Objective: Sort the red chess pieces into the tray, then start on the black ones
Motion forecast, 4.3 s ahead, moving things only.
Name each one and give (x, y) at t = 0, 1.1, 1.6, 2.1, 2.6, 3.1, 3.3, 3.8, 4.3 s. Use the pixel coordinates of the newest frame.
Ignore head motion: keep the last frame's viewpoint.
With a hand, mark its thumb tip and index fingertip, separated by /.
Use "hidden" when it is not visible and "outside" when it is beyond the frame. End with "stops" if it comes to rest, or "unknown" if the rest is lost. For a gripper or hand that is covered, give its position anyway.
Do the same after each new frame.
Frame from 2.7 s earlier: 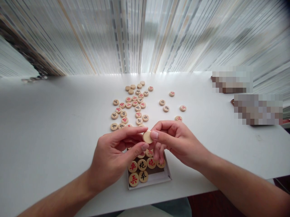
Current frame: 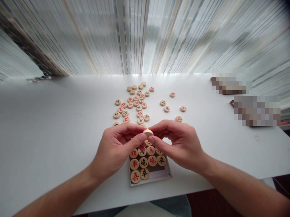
round wooden chess piece with black 卒: (148, 134) (145, 141) (152, 164) (149, 176) (146, 175) stops
left hand: (152, 138)/(149, 131) (149, 135)/(157, 142) (139, 126)/(150, 129) (142, 132)/(148, 130) (142, 131)/(148, 130) (142, 132)/(148, 130) (139, 130)/(146, 129) (135, 126)/(142, 126) (104, 104)/(111, 103)
right hand: (145, 143)/(147, 134) (143, 147)/(143, 139) (155, 167)/(154, 163) (151, 181)/(152, 178) (151, 181)/(151, 180) (149, 181)/(149, 182) (151, 178)/(152, 180) (148, 175)/(146, 171) (159, 109)/(155, 110)

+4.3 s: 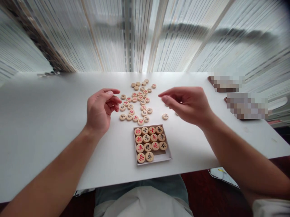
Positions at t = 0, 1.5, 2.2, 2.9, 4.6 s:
round wooden chess piece with red 兵: (135, 118) (135, 112) (148, 121) stops
left hand: (115, 95)/(120, 95) (136, 115)/(137, 112) (150, 124)/(155, 119) (151, 121)/(152, 122) outside
right hand: (162, 100)/(158, 102) (158, 110)/(158, 113) (151, 123)/(153, 129) (149, 126)/(153, 130) (152, 123)/(154, 125)

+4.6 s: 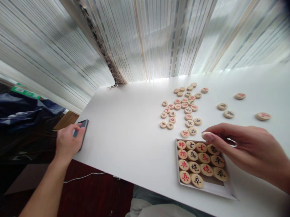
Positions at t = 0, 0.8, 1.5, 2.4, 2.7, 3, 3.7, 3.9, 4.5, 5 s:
round wooden chess piece with red 兵: (207, 136) (214, 126) (210, 130) (211, 128) (212, 131) (213, 133) (214, 134) (214, 134) (211, 127) (212, 127)
left hand: (89, 128)/(87, 125) (214, 129)/(212, 119) (209, 132)/(213, 128) (215, 134)/(216, 121) (212, 137)/(220, 125) (214, 140)/(224, 132) (215, 141)/(226, 130) (217, 142)/(221, 131) (209, 132)/(212, 125) (209, 132)/(211, 124)
right hand: (208, 138)/(209, 140) (214, 128)/(210, 122) (207, 133)/(213, 134) (215, 128)/(205, 124) (210, 138)/(210, 131) (212, 137)/(216, 135) (214, 143)/(219, 136) (212, 142)/(218, 137) (212, 133)/(209, 127) (212, 133)/(211, 123)

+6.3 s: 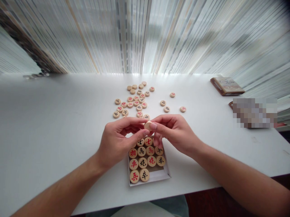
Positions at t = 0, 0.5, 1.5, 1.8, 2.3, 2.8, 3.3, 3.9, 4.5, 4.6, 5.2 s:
round wooden chess piece with red 兵: (148, 126) (149, 131) (152, 132) (152, 132) (152, 133) (149, 129) (150, 127) (150, 125) (150, 126) (149, 126) (155, 136)
left hand: (150, 133)/(149, 122) (152, 137)/(154, 128) (156, 141)/(152, 126) (154, 141)/(155, 126) (154, 143)/(159, 131) (148, 127)/(154, 121) (147, 127)/(153, 121) (146, 130)/(149, 124) (152, 132)/(147, 120) (150, 131)/(146, 120) (149, 126)/(146, 121)
right hand: (148, 131)/(147, 129) (146, 135)/(154, 136) (149, 137)/(153, 133) (149, 139)/(153, 134) (148, 138)/(155, 137) (147, 141)/(149, 131) (149, 135)/(151, 130) (149, 129)/(145, 123) (146, 136)/(148, 123) (146, 133)/(147, 124) (154, 143)/(157, 139)

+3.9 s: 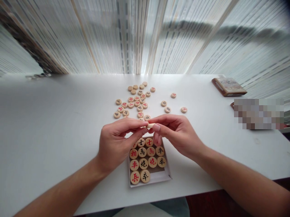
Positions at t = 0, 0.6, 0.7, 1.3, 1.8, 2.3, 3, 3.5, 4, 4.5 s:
round wooden chess piece with red 兵: (151, 126) (150, 127) (149, 126) (156, 137) (160, 176) (157, 175) (155, 175) stops
left hand: (147, 130)/(149, 125) (153, 133)/(148, 120) (151, 132)/(146, 120) (149, 126)/(147, 121) (144, 123)/(146, 123) (144, 123)/(145, 122) (143, 124)/(145, 123) (142, 123)/(145, 122) (129, 113)/(132, 113) (133, 116)/(137, 116)
right hand: (149, 130)/(145, 124) (147, 137)/(148, 124) (147, 134)/(147, 125) (155, 144)/(157, 140) (160, 183)/(162, 176) (159, 182)/(158, 174) (159, 196)/(155, 177) (168, 189)/(160, 176) (164, 174)/(165, 177) (164, 200)/(158, 188)

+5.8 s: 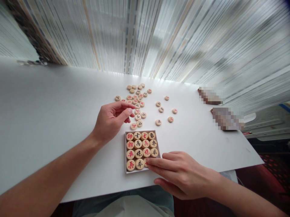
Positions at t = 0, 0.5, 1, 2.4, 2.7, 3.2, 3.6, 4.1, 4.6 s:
round wooden chess piece with red 兵: (137, 112) (137, 112) (136, 112) (145, 115) (146, 119) (148, 118) stops
left hand: (134, 110)/(137, 110) (120, 103)/(122, 102) (123, 106)/(126, 105) (139, 118)/(141, 115) (145, 124)/(148, 118) (146, 124)/(148, 122) (146, 126)/(150, 122) (146, 125)/(152, 122) (148, 125)/(151, 116)
right hand: (156, 180)/(147, 169) (150, 110)/(149, 113) (135, 110)/(140, 112) (145, 117)/(144, 113) (147, 123)/(146, 119) (147, 125)/(146, 120) (147, 125)/(147, 121) (146, 124)/(146, 119) (149, 119)/(146, 118)

